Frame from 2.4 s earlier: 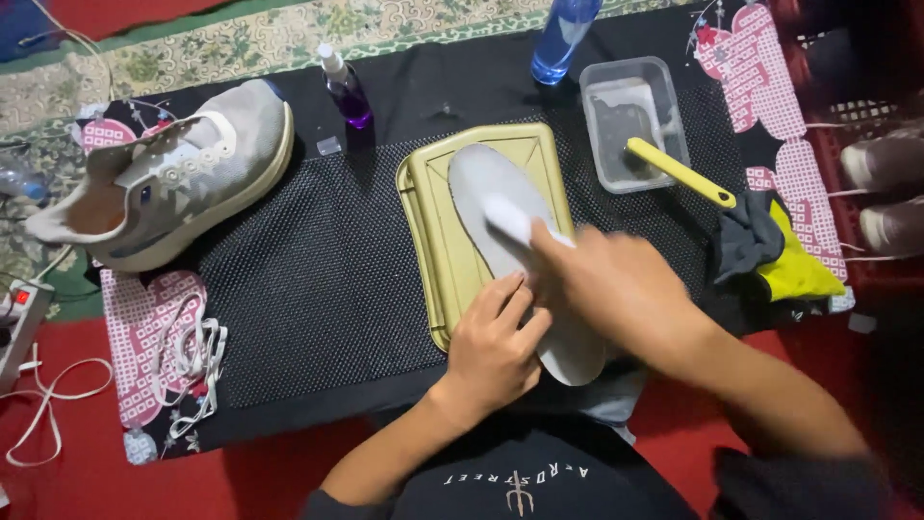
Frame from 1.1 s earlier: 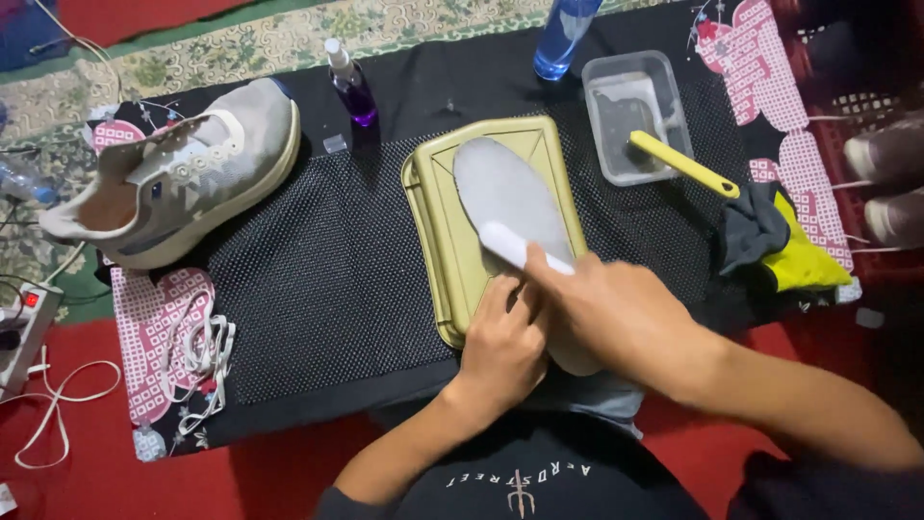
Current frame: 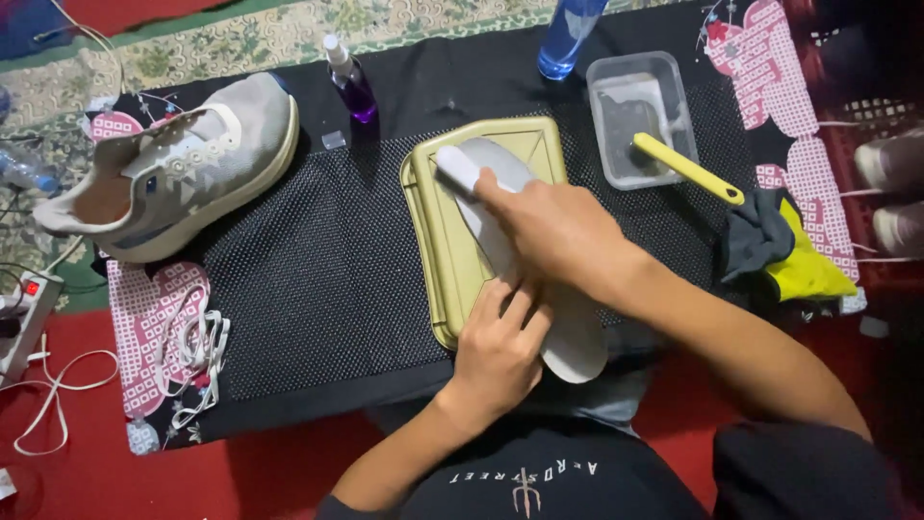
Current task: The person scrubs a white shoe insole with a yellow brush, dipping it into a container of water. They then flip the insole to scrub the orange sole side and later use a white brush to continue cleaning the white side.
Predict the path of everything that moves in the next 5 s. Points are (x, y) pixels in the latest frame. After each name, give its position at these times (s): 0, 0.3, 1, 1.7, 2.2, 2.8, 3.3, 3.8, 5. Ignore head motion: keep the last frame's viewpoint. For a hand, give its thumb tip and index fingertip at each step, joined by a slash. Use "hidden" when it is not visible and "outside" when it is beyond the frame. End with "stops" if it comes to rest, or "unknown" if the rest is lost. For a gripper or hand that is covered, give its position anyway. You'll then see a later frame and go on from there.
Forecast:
white scrub brush: (489, 192) (535, 253) (496, 204) (522, 229) (501, 202) (484, 185) (484, 192) (496, 192) (552, 249)
right hand: (521, 227)/(493, 187) (564, 289)/(527, 242) (524, 229)/(496, 191) (549, 255)/(520, 213) (527, 242)/(504, 200) (512, 214)/(485, 181) (513, 224)/(489, 190) (523, 227)/(497, 182) (570, 285)/(549, 231)

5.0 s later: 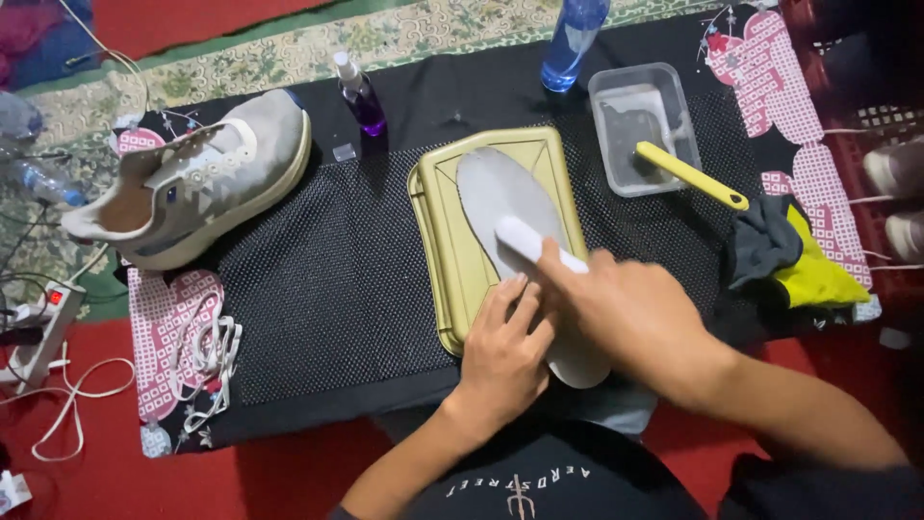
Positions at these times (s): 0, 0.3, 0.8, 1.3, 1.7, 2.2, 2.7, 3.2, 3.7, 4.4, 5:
white scrub brush: (553, 256) (515, 204) (518, 195) (520, 192) (524, 173) (504, 164) (501, 166) (506, 174) (508, 179) (570, 265) (559, 242)
right hand: (571, 292)/(550, 238) (538, 266)/(515, 196) (539, 229)/(515, 184) (550, 236)/(518, 174) (549, 228)/(522, 161) (531, 210)/(508, 165) (531, 218)/(505, 170) (540, 223)/(509, 173) (534, 213)/(503, 170) (588, 298)/(555, 246) (576, 279)/(551, 229)

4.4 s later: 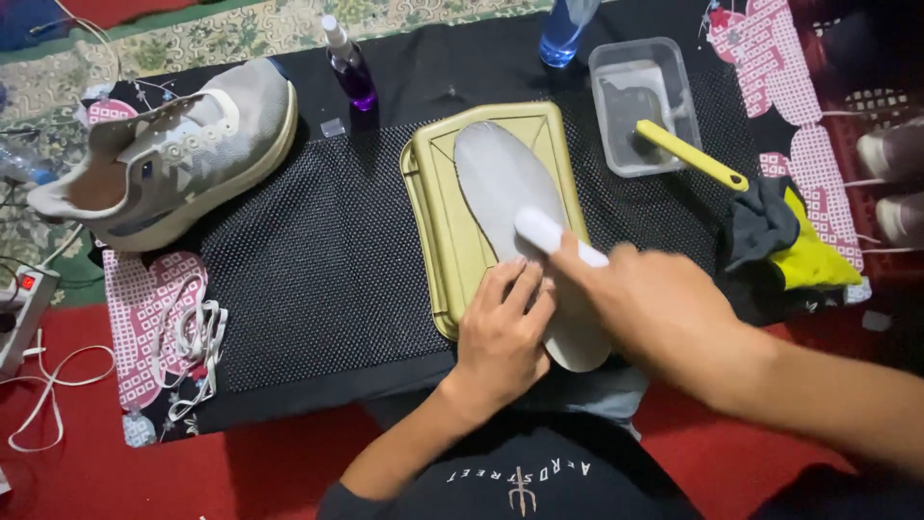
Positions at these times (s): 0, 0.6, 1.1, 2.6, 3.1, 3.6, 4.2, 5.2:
white scrub brush: (572, 248) (560, 225) (584, 219) (607, 260) (603, 250) (600, 256) (587, 236) (594, 248)
right hand: (590, 282)/(557, 229) (578, 263)/(552, 211) (608, 259)/(578, 203) (632, 303)/(600, 245) (636, 298)/(601, 242) (639, 296)/(597, 238) (616, 271)/(580, 220) (630, 298)/(592, 242)

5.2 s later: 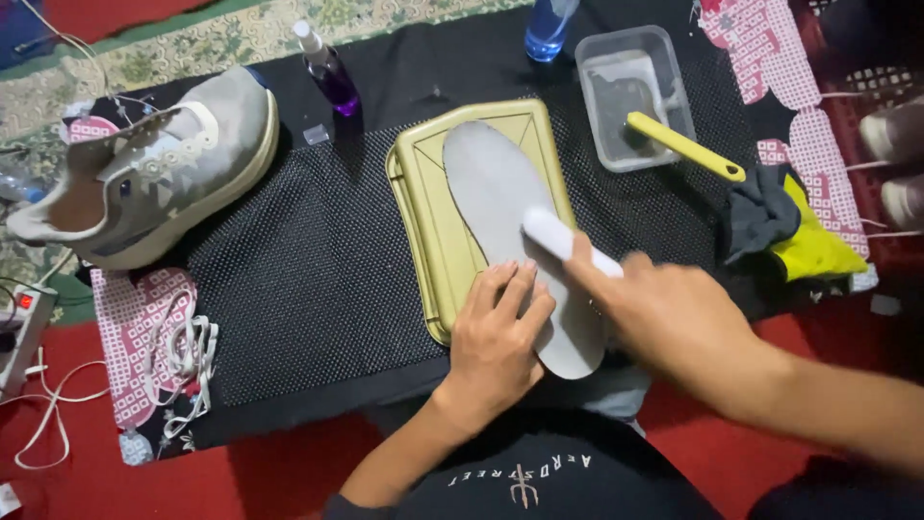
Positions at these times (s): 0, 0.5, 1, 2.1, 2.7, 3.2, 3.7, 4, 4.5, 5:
white scrub brush: (580, 250) (587, 252) (595, 264) (563, 253) (511, 221) (503, 208) (499, 177) (538, 219) (543, 196) (567, 204)
right hand: (618, 299)/(578, 243) (621, 292)/(585, 237) (623, 317)/(593, 236) (596, 306)/(558, 249) (538, 251)/(505, 209) (532, 249)/(497, 203) (532, 228)/(496, 172) (562, 244)/(530, 198) (557, 240)/(534, 182) (603, 231)/(564, 184)

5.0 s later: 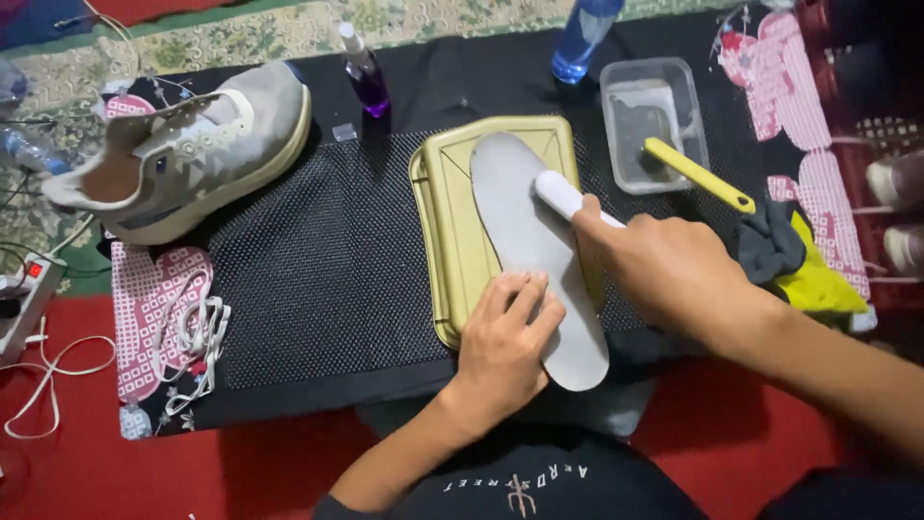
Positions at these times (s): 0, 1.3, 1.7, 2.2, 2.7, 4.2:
white shoe insole: (536, 257) (532, 201) (530, 198) stops
white scrub brush: (589, 214) (634, 202) (586, 258) (584, 243) (545, 202) (687, 98)
left hand: (536, 319)/(557, 295) (570, 325)/(575, 298) (573, 316)/(572, 300) (577, 315)/(576, 302) (569, 311)/(564, 319) (580, 319)/(584, 302)
right hand: (623, 243)/(588, 194) (654, 261)/(648, 203) (628, 303)/(585, 267) (617, 280)/(584, 224) (572, 255)/(536, 203) (695, 119)/(707, 93)

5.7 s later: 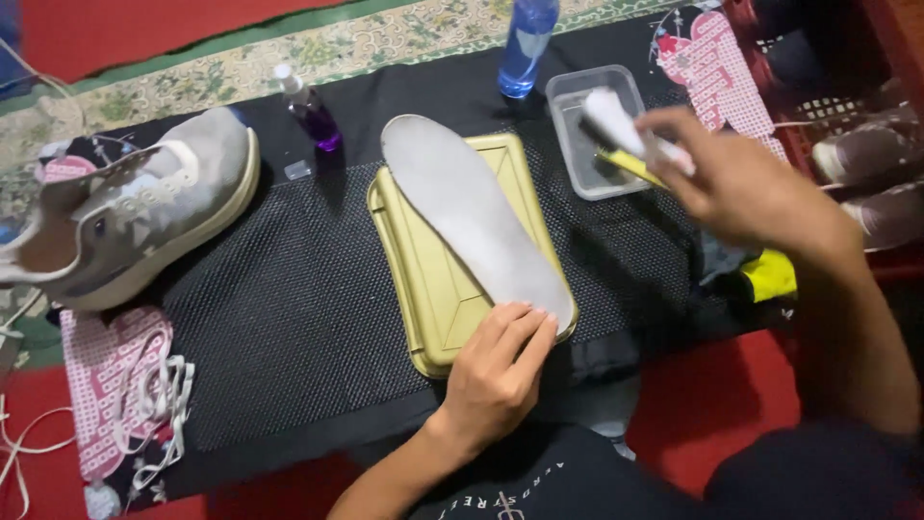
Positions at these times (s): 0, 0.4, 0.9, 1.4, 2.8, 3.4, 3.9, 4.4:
white scrub brush: (641, 134) (547, 249) (532, 215) (506, 209) (477, 232) (445, 218) (490, 254) (467, 214)
left hand: (547, 339)/(551, 315) (550, 333)/(556, 319) (542, 329)/(549, 330) (541, 328)/(545, 334) (545, 330)/(554, 324) (541, 332)/(546, 332) (545, 329)/(546, 337) (545, 327)/(551, 323)
right hand: (660, 176)/(647, 130) (577, 292)/(524, 225) (554, 260)/(521, 211) (529, 269)/(492, 203) (519, 276)/(469, 227) (489, 259)/(432, 213) (537, 295)/(475, 238) (496, 249)/(460, 207)

